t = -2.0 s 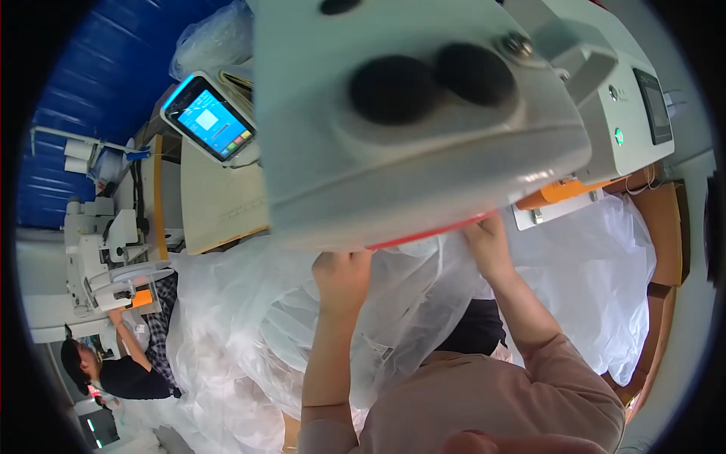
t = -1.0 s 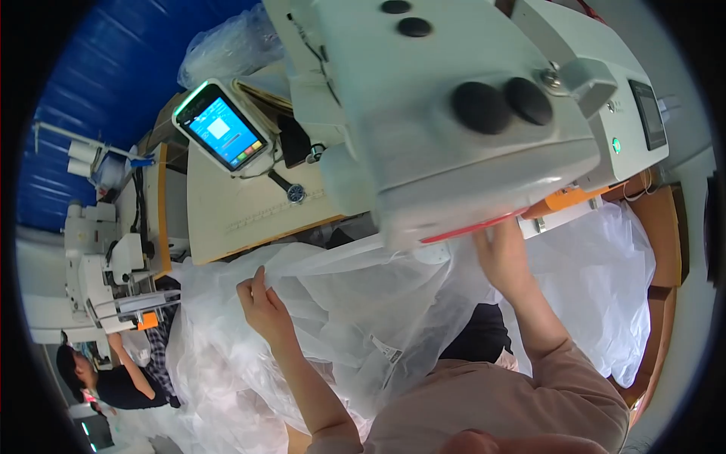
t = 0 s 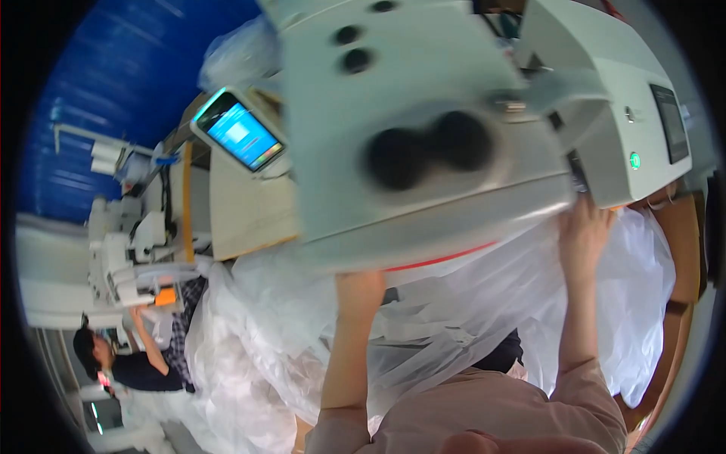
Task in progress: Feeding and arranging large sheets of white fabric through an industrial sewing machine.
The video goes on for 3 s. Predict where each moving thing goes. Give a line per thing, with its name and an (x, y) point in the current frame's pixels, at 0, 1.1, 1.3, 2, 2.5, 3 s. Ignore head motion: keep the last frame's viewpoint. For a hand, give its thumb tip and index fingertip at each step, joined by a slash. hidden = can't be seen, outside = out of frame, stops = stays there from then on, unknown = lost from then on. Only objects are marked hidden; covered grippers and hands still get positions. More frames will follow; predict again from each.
white translucent fabric sheet: (437, 318) (411, 304) (424, 312) (455, 302) (400, 298) (405, 304)
left hand: (372, 259)/(369, 257) (307, 285)/(304, 268) (302, 272)/(303, 253) (364, 255)/(366, 254) (333, 274)/(329, 267) (315, 287)/(311, 281)
right hand: (569, 204)/(575, 193) (491, 226)/(495, 209) (508, 228)/(510, 216) (578, 214)/(584, 203) (522, 205)/(524, 188) (517, 205)/(523, 194)

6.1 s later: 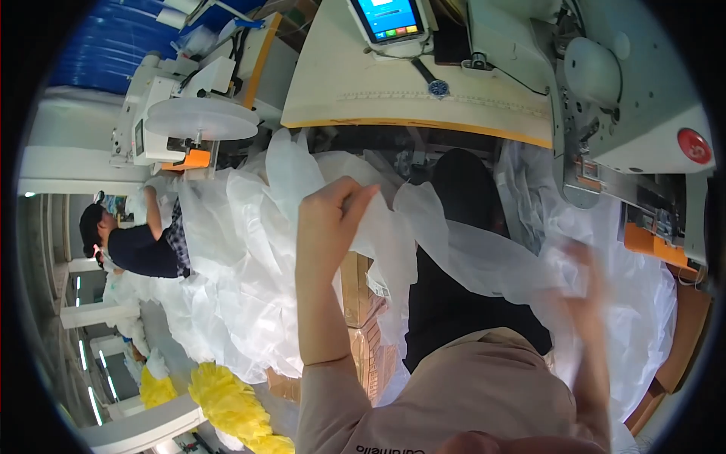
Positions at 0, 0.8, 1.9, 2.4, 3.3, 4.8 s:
white translucent fabric sheet: (425, 227) (528, 251) (492, 214) (488, 206) (534, 234) (551, 227)
left hand: (359, 191)/(345, 203) (524, 238)/(535, 222) (436, 163)/(438, 156) (315, 177)/(318, 160) (466, 152)/(466, 143) (381, 158)/(391, 143)
right hand: (520, 318)/(546, 254) (572, 221)/(570, 220) (589, 305)/(592, 297) (599, 190)/(612, 172) (659, 217)/(665, 204) (640, 221)/(647, 213)

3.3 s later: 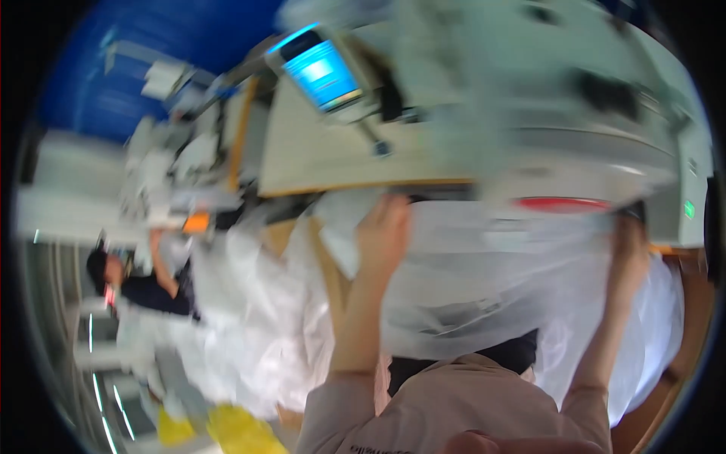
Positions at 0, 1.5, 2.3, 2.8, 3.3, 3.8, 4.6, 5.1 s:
white translucent fabric sheet: (476, 278) (483, 276) (476, 266) (465, 260) (440, 273) (505, 281) (525, 255) (531, 246)
left hand: (406, 213)/(404, 207) (333, 228)/(339, 217) (398, 212)/(393, 206) (368, 228)/(363, 223) (303, 247)/(303, 234) (356, 226)/(361, 216) (360, 291)/(352, 285) (389, 222)/(383, 215)
right hand: (624, 232)/(631, 217) (590, 251)/(599, 240) (639, 226)/(646, 222) (592, 202)/(599, 189) (551, 217)/(559, 199) (599, 263)/(604, 256) unknown

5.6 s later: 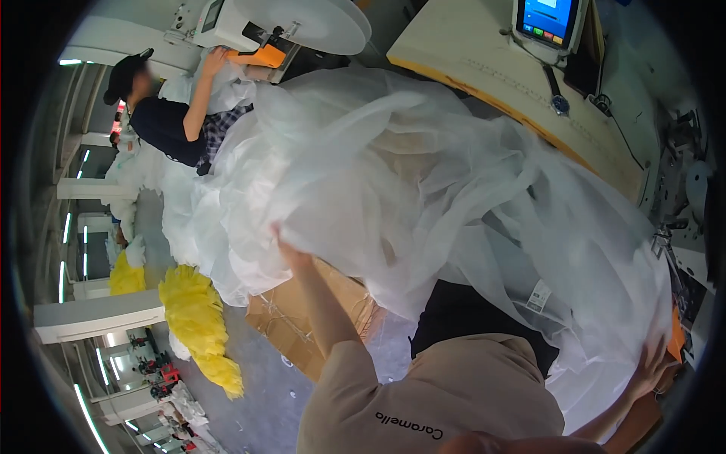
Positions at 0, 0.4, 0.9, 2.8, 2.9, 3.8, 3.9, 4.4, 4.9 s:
white translucent fabric sheet: (596, 301) (591, 319) hidden hidden hidden hidden hidden hidden hidden
white translucent fabric sheet: (386, 193) (415, 200) (468, 220) (576, 251) (578, 252) (607, 289) (590, 279) (543, 251) (565, 251)
left hand: (285, 228)/(297, 212) (384, 271)/(371, 268) (493, 308)/(497, 302) (507, 147)/(521, 143) (503, 145)/(518, 141) (567, 185)/(573, 185) (574, 191)/(578, 189) (529, 177)/(532, 171) (479, 161)/(474, 158)
right hand: (656, 342)/(671, 336) (617, 329)/(635, 305) (508, 264)/(513, 249) (650, 280)/(663, 273) (650, 279)/(664, 272) (662, 327)/(669, 325) (665, 321)/(674, 315) (658, 273)/(663, 270) (661, 278)/(673, 267)

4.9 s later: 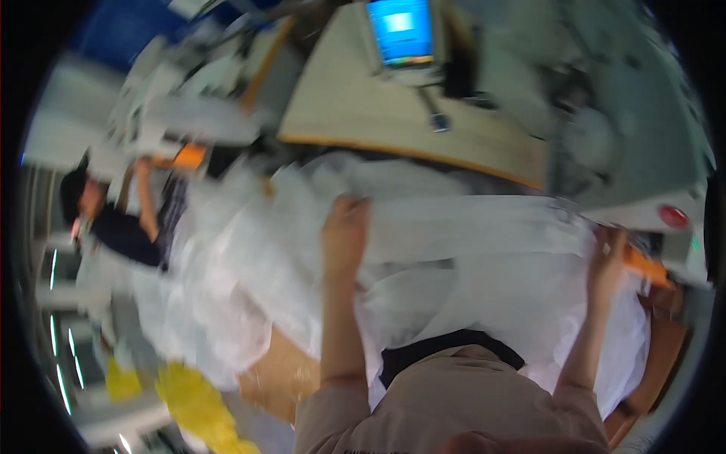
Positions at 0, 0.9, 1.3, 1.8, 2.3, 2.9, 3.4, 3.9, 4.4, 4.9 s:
white translucent fabric sheet: (476, 261) (559, 276) (522, 270) (474, 259) (483, 257) (566, 285) (516, 265) (500, 235) (513, 246) (546, 325)
white translucent fabric sheet: hidden hidden hidden hidden hidden hidden (292, 278) (300, 276) (295, 267) (344, 250)
left hand: (367, 212)/(363, 210) (473, 206)/(481, 200) (472, 186)/(475, 178) (395, 205)/(397, 195) (350, 216)/(355, 201) (456, 209)/(465, 204) (486, 186)/(487, 177) (324, 307)/(311, 299) (346, 321)/(326, 316) (373, 290)/(374, 279)
right hand: (603, 234)/(613, 217) (637, 277)/(641, 275) (647, 267)/(655, 268) (621, 225)/(624, 217) (582, 234)/(593, 213) (630, 284)/(627, 282) (637, 262)/(643, 249) (654, 248)/(657, 239) (645, 263)/(654, 249) (393, 141)/(463, 149)

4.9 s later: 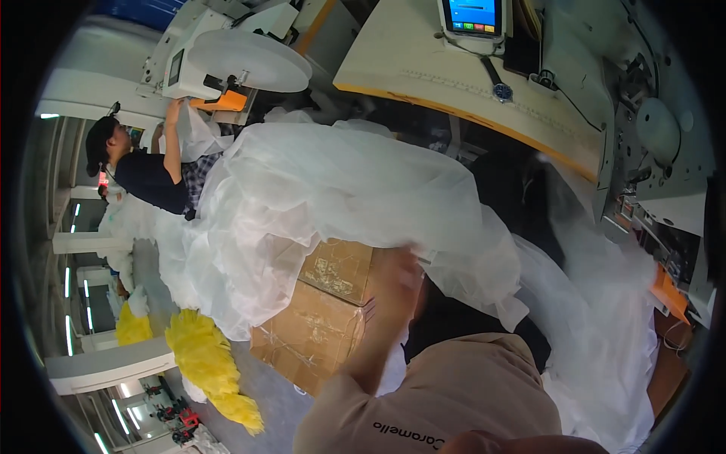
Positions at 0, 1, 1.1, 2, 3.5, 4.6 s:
white translucent fabric sheet: (391, 204) (462, 214) (490, 213) (598, 226) (614, 225) (603, 220)
left hand: (412, 256)/(414, 244) (443, 271)/(451, 251) (458, 270)/(463, 253) (518, 218)/(526, 215) (543, 180)/(552, 167) (412, 157)/(428, 134)
right hand: (465, 88)/(526, 114) (476, 253)/(477, 234) (492, 261)/(489, 250) (570, 247)/(576, 249) (635, 237)/(634, 242) (629, 239)/(639, 230)

